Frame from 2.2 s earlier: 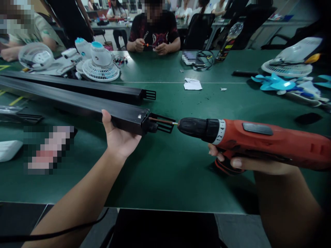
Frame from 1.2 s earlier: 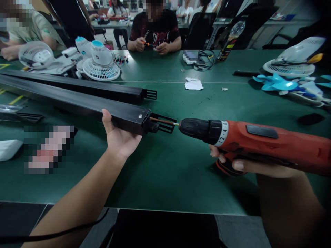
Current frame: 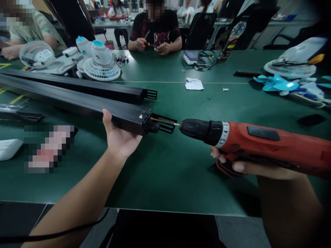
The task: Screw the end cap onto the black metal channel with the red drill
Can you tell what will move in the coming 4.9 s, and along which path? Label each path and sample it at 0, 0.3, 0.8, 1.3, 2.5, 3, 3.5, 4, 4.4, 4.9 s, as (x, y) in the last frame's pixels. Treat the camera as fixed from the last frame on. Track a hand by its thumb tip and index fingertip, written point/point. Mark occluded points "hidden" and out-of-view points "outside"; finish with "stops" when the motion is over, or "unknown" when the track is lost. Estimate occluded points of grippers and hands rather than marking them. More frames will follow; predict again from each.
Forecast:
red cordless drill: (259, 145) (258, 145) (258, 145) (256, 144) (252, 140) (252, 141) (253, 135) (249, 138) stops
long black metal channel with end cap: (81, 102) (80, 102) (79, 102) (77, 102) (75, 102) (73, 102) (73, 103) stops
right hand: (226, 166)/(213, 157) (230, 171)/(215, 155) (226, 165)/(215, 156) (224, 164)/(214, 157) (224, 164)/(214, 152) (234, 171)/(215, 155) (237, 162)/(215, 148) (224, 159)/(208, 121) (225, 162)/(213, 151) (224, 162)/(211, 151)

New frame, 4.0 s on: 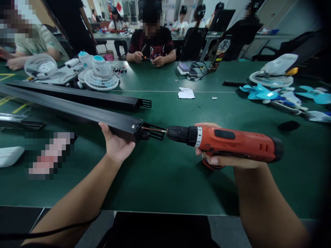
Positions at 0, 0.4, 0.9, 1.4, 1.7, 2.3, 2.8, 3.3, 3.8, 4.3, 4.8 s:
left hand: (99, 119)/(124, 114) (102, 117)/(125, 115) (99, 117)/(127, 113) (101, 118)/(125, 113) (110, 122)/(127, 115) (112, 125)/(128, 117) stops
right hand: (206, 162)/(193, 129) (207, 165)/(197, 155) (207, 165)/(196, 155) (207, 161)/(195, 154) (205, 160)/(196, 154) stops

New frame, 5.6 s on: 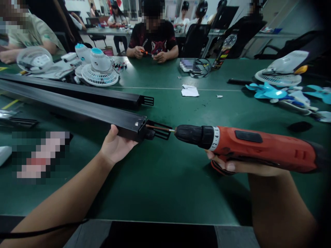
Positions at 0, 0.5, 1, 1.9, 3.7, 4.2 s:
long black metal channel with end cap: (78, 109) (78, 109) (77, 109) (73, 108) (73, 110) (70, 109)
left hand: (112, 121)/(131, 114) (114, 121)/(133, 115) (113, 121)/(133, 115) (115, 121)/(133, 116) (114, 121)/(128, 120) (112, 121)/(129, 121)

